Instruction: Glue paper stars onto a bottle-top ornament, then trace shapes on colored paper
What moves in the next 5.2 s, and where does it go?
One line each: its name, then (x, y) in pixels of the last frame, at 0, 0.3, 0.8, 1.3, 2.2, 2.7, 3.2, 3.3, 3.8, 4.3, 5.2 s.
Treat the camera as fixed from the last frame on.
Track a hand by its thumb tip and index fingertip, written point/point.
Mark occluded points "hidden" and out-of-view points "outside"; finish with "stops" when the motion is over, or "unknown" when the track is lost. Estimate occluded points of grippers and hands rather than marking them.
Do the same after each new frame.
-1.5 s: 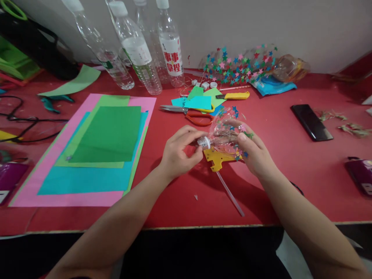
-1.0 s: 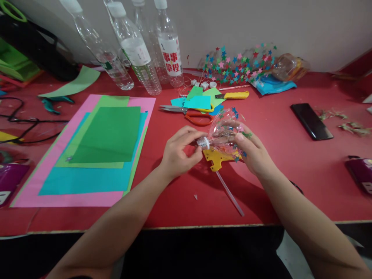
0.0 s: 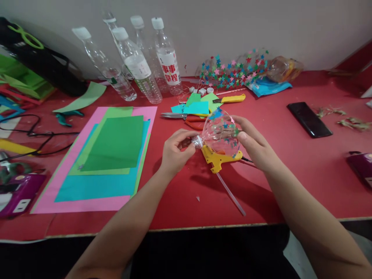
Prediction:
clear bottle-top ornament with paper stars: (219, 135) (212, 130) (207, 110) (197, 106) (183, 114) (187, 117) (197, 111) (201, 109) (211, 115) (196, 113) (213, 126)
yellow hot glue gun: (217, 160) (217, 160) (217, 160) (217, 160) (217, 160) (220, 155) (254, 122) (253, 121) (255, 124) stops
left hand: (193, 145)/(200, 136) (191, 139)/(194, 131) (190, 130)/(193, 129) (186, 128)/(187, 125) (173, 136)/(175, 133) (175, 137)/(178, 135) (185, 131)/(185, 129) (189, 130)/(189, 129) (198, 135)/(198, 134) (186, 133)/(185, 131) (197, 138)/(197, 133)
right hand: (238, 132)/(226, 119) (259, 117)/(251, 107) (246, 125)/(243, 120) (255, 117)/(255, 112) (240, 126)/(238, 122) (234, 154)/(232, 155) (274, 128)/(265, 126) (275, 129)/(265, 126) (219, 145)/(216, 147) (206, 158)/(206, 160) (215, 150)/(211, 153)

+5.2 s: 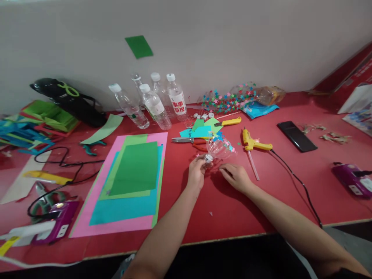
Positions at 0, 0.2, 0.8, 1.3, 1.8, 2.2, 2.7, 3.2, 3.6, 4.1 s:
clear bottle-top ornament with paper stars: (218, 150) (216, 148) (231, 139) (239, 143) (212, 109) (207, 112) (205, 112) stops
left hand: (206, 161)/(205, 157) (205, 161)/(205, 157) (215, 154)/(211, 140) (221, 163)/(223, 152) (205, 133)/(207, 130) (204, 134)/(212, 129) (203, 133)/(210, 130) (204, 135)/(210, 131) stops
right hand: (221, 170)/(218, 172) (220, 170)/(217, 172) (224, 149)/(220, 147) (231, 159)/(220, 150) (218, 129)/(217, 128) (212, 136)/(211, 131) stops

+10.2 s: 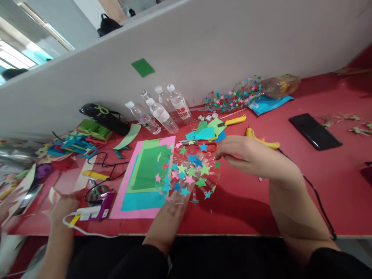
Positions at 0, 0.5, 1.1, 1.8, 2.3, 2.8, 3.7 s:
clear bottle-top ornament with paper stars: (187, 172) (190, 155) (195, 121) (206, 118) (205, 117) (205, 117) (206, 123)
right hand: (228, 154)/(217, 162) (229, 144)/(221, 147) (197, 141)/(199, 138) (201, 137)/(205, 134) (201, 136)/(205, 134) (201, 137)/(203, 133) (202, 141)/(204, 140)

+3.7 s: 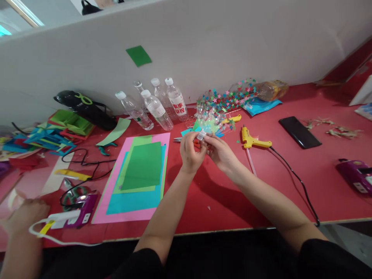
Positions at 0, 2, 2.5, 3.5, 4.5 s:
clear bottle-top ornament with paper stars: (209, 119) (209, 131) (209, 125) (212, 105) (201, 111)
right hand: (205, 137)/(206, 135) (211, 145)/(214, 147) (214, 139)/(214, 143) (228, 133)/(223, 133) (218, 131)/(213, 132)

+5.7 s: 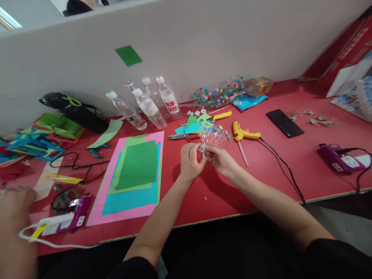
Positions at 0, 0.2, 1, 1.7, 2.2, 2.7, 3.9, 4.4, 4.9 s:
clear bottle-top ornament with paper stars: (213, 137) (212, 138) (210, 141) (206, 139) (201, 144) (202, 147) (197, 146) stops
yellow hot glue gun: (241, 134) (241, 134) (241, 134) (241, 134) (241, 134) (241, 134) (241, 134) (238, 130) (245, 126)
left hand: (202, 154)/(201, 144) (201, 154)/(200, 144) (200, 152)/(198, 146) (205, 154)/(201, 148) (203, 155)/(198, 150) (201, 157)/(198, 154) (196, 158)/(191, 150) (181, 153)/(180, 151) (226, 162)/(227, 165)
right hand: (205, 147)/(205, 147) (205, 149)/(205, 147) (205, 152)/(205, 145) (207, 153)/(205, 148) (207, 151)/(205, 144) (208, 151)/(206, 142) (213, 151)/(209, 141) (237, 134)/(233, 132) (248, 135)/(245, 127)

